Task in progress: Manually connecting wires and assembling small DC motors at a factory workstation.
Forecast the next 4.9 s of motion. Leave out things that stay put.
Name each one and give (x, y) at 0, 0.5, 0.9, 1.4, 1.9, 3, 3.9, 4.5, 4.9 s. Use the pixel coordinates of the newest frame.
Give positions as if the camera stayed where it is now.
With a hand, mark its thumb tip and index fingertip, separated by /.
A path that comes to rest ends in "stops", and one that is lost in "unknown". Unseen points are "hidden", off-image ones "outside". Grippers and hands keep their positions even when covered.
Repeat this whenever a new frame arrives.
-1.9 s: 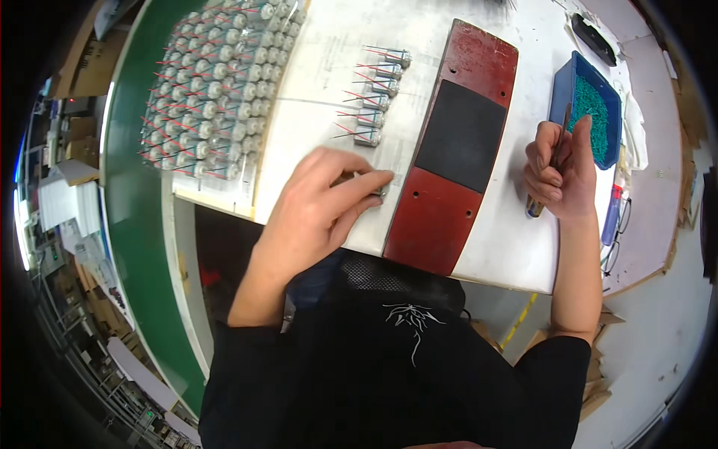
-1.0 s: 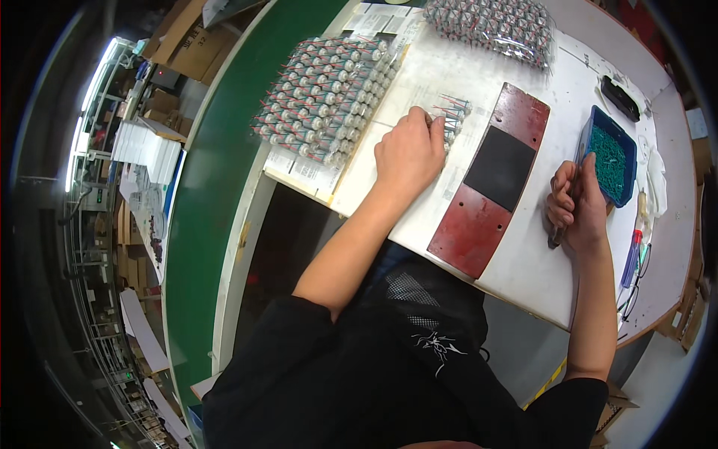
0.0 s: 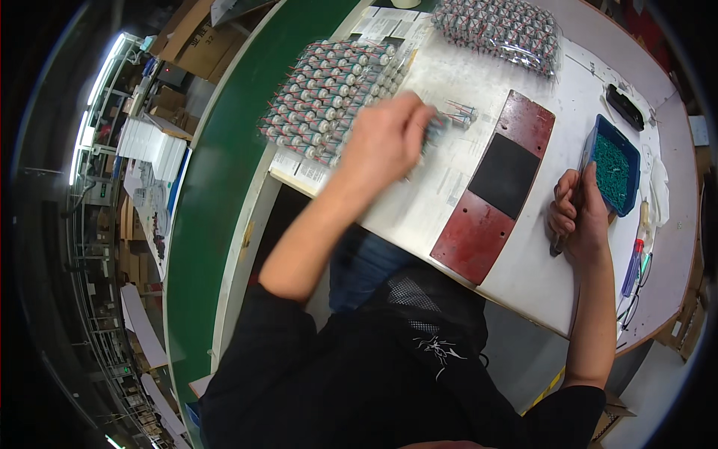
screwdriver with amber handle: (571, 210) (572, 209) (571, 210) (569, 204) (573, 206) hidden (567, 203) (596, 102) (577, 69)
row of small wired motors: (427, 135) (350, 58) hidden hidden hidden hidden hidden hidden hidden
pair of small wired motors: (464, 117) (464, 117) (464, 117) (474, 116) (391, 141) hidden hidden hidden hidden
left hand: (427, 110)/(418, 114) (362, 59)/(350, 65) (361, 59)/(348, 34) (460, 136)/(476, 123) (385, 170)/(400, 150) (335, 153)/(340, 115) (362, 110)/(364, 75) outside/(429, 7) (437, 0)/(435, 5)

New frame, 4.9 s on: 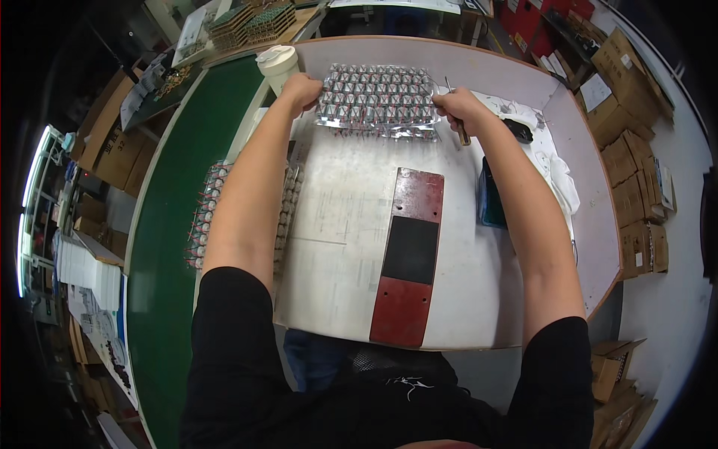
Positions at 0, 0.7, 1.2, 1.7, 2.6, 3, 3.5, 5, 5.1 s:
screwdriver with amber handle: (457, 114) (497, 109) (465, 126) (498, 35) (558, 213) (480, 143) (461, 120) (512, 114) (510, 96)
clear plastic motor tray: (377, 99) (421, 145) (393, 163) (423, 93) (505, 129) (505, 129) hidden hidden hidden
clear plastic motor tray: hidden (366, 103) (366, 103) (366, 103) (366, 103) (366, 103) (378, 104) (399, 167) (401, 152)
left hand: (320, 89)/(319, 93) (355, 136)/(351, 135) (370, 190)/(357, 166) (390, 214)/(363, 182) unknown
right hand: (433, 98)/(438, 107) (462, 89)/(470, 103) (420, 93)/(429, 107) outside (541, 180)/(537, 189) (449, 124)/(452, 131) (441, 105)/(445, 114) (476, 81)/(482, 96) (465, 55)/(474, 72)

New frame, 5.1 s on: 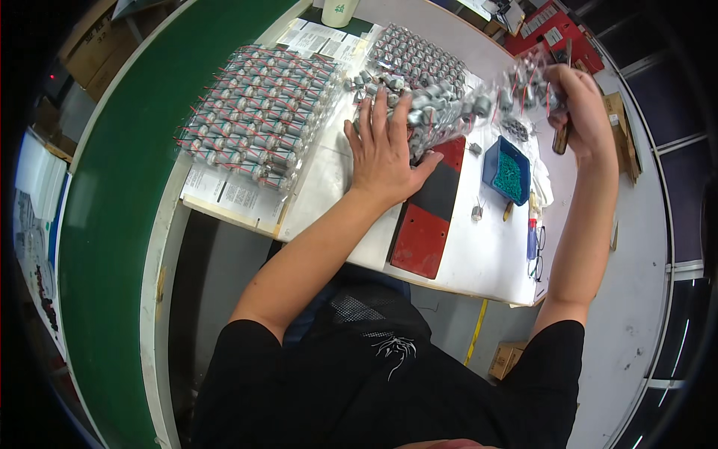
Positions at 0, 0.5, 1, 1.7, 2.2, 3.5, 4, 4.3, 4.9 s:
screwdriver with amber handle: (564, 103) (606, 75) (533, 110) (507, 177) (520, 185) (488, 198) (476, 199) (476, 200) (481, 196)
clear plastic motor tray: (485, 101) (530, 58) (502, 112) (515, 125) (515, 125) (515, 125) hidden hidden hidden
small silver motor with wires: hidden (442, 169) (442, 169) (442, 169) (442, 166) (432, 197) (438, 202) stops
left hand: (436, 159)/(406, 99) (419, 154)/(397, 109) (410, 153)/(392, 111) (398, 149)/(395, 118) (444, 168)/(453, 150) (433, 198)/(443, 181) (432, 203)/(441, 182) (435, 202)/(443, 183) (439, 189)/(442, 183)
right hand: (549, 65)/(548, 77) (594, 34)/(588, 48) (516, 96)/(518, 109) (495, 178)/(499, 176) (504, 175)/(508, 174) (463, 189)/(458, 184) (450, 201)/(447, 197) (449, 200)/(446, 196) (451, 191)/(449, 185)

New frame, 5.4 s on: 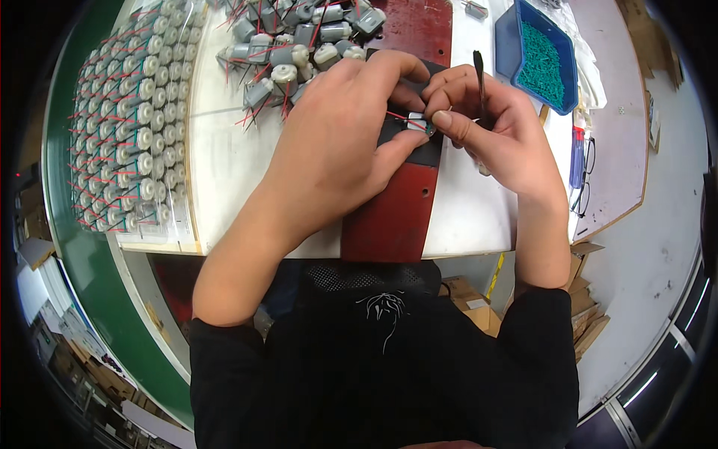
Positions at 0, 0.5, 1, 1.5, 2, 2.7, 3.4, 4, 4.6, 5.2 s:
screwdriver with amber handle: (482, 110) (473, 104) (478, 97) (476, 94) (482, 94) (528, 114) (501, 88) (500, 98) (478, 75) (484, 71)
small silver motor with wires: (418, 122) (423, 122) (424, 121) (426, 119) (424, 118) (428, 121) stops
left hand: (409, 134)/(416, 77) (413, 132)/(418, 79) (417, 125)/(419, 84) (428, 123)/(426, 81) (425, 129)/(422, 91) (427, 129)/(430, 109) (430, 129)/(433, 110) (427, 129)/(429, 112) (422, 133)/(423, 118) (423, 133)/(425, 117)
right hand: (436, 116)/(432, 101) (438, 121)/(438, 102) (435, 112)/(436, 100) (434, 112)/(433, 93) (436, 113)/(438, 89) (532, 125)/(525, 87) (445, 11)/outside outside outside outside

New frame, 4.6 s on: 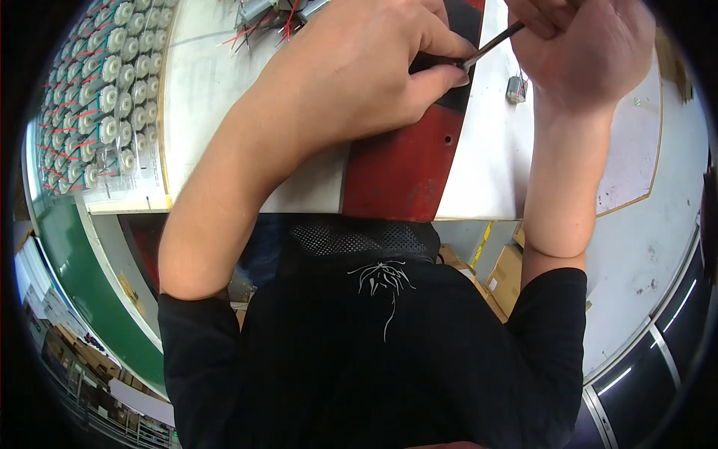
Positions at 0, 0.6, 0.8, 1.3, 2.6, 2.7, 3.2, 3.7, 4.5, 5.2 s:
screwdriver with amber handle: (524, 24) (524, 24) (521, 21) (520, 20) (521, 21) (521, 21) (521, 20) (521, 20) (550, 119) (550, 119)
blue and red tool with taped tip: (596, 114) (596, 114) (596, 114) (596, 114) (596, 114) (596, 114) (596, 114) (596, 114) (596, 114) (594, 135)

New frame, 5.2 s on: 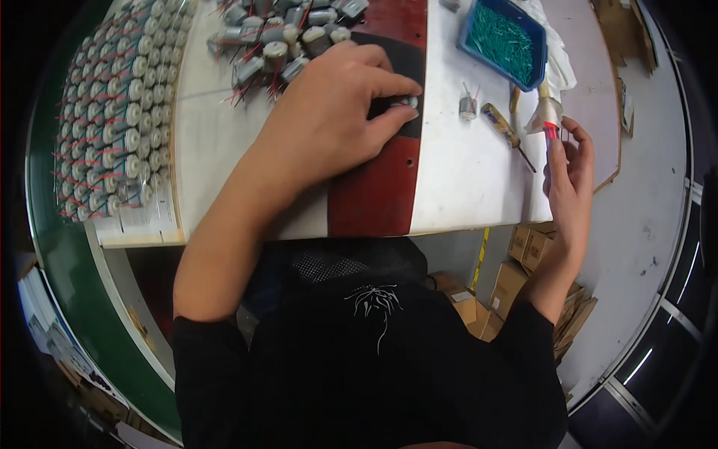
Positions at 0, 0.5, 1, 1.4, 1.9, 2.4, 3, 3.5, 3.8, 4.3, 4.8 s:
small silver motor with wires: (406, 102) (410, 100) (412, 100) (411, 102) (407, 99) (410, 100) (411, 103) (411, 107) (406, 106) (412, 95) (389, 101)
blue and red tool with taped tip: (551, 131) (499, 167) (480, 158) (468, 147) (456, 125) (457, 112) (453, 108) (449, 112) (449, 107) (520, 87) (531, 88)
left hand: (401, 109)/(408, 89) (410, 103)/(411, 88) (410, 104)/(413, 90) (410, 104)/(411, 93) (407, 102)/(407, 99) (408, 104)/(417, 93) (404, 107)/(408, 102) (405, 108)/(406, 108) (403, 109)/(408, 99) (396, 102)/(420, 66) (379, 121)/(406, 71)
right hand: (556, 140)/(560, 121) (492, 170)/(493, 119) (470, 161)/(455, 109) (476, 161)/(441, 89) (491, 144)/(454, 85) (435, 121)/(460, 108) (429, 120)/(465, 121) (430, 121)/(465, 130) (438, 110)/(462, 120) (497, 80)/(510, 63) (502, 69)/(507, 62)

